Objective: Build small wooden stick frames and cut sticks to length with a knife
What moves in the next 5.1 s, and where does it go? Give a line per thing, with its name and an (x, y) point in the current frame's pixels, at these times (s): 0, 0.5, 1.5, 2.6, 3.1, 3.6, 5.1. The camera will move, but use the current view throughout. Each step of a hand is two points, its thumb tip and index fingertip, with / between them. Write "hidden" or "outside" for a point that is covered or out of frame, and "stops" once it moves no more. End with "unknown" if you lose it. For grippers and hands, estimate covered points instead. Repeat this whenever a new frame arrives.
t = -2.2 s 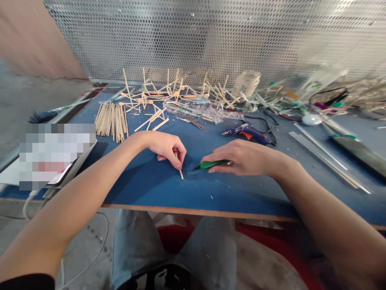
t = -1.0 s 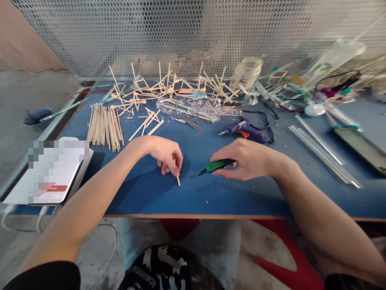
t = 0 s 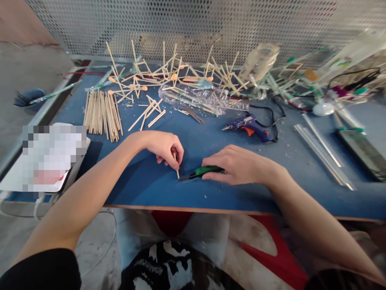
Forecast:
green utility knife: (204, 172) (229, 160) (216, 163) (214, 168) (214, 167) (213, 167) (210, 169)
short wooden stick: (177, 170) (187, 170) (184, 161) (184, 167) stops
left hand: (178, 170)/(177, 167) (188, 170)/(184, 168) (185, 161)/(180, 159) (186, 166)/(184, 167) stops
right hand: (204, 176)/(206, 174) (226, 167)/(221, 164) (220, 166)/(212, 158) (218, 170)/(212, 163) (217, 169)/(211, 161) (216, 169)/(210, 162) (213, 170)/(209, 164)

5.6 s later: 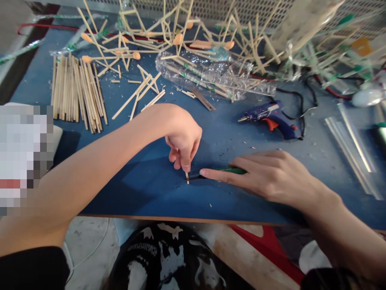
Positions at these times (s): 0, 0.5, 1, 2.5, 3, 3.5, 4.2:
right hand: (234, 169)/(204, 169) (240, 172)/(204, 173) (237, 175)/(204, 176) (245, 173)/(209, 172) (246, 176)/(210, 175) (241, 178)/(205, 177) (242, 180)/(205, 180)

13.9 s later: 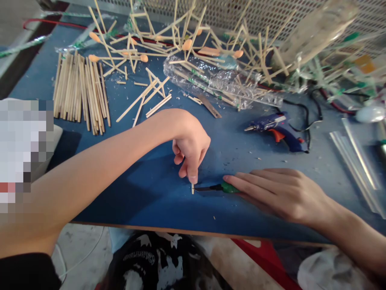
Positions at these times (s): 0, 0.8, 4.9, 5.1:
green utility knife: (228, 188) (229, 192) hidden (219, 193)
right hand: (244, 187)/(229, 177) (244, 198)/(226, 185) unknown

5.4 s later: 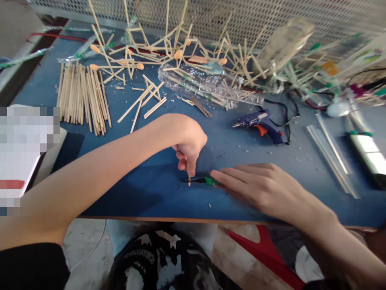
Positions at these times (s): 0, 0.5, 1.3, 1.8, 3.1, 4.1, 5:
green utility knife: (212, 181) (217, 182) (239, 167) (214, 185) (264, 163) (227, 166) (234, 174)
short wooden stick: (189, 176) (190, 176) (192, 166) (192, 157) (186, 188) (192, 167) (195, 176)
left hand: (195, 176)/(182, 169) (196, 176)/(182, 170) (195, 161)/(184, 161) (188, 158)/(180, 158) (188, 189)/(184, 194) (198, 170)/(190, 172) (200, 180)/(192, 181)
right hand: (232, 184)/(214, 176) (235, 184)/(216, 178) (234, 173)/(236, 168) (205, 172)/(198, 153) (268, 168)/(248, 159) (227, 173)/(227, 163) (233, 181)/(232, 169)

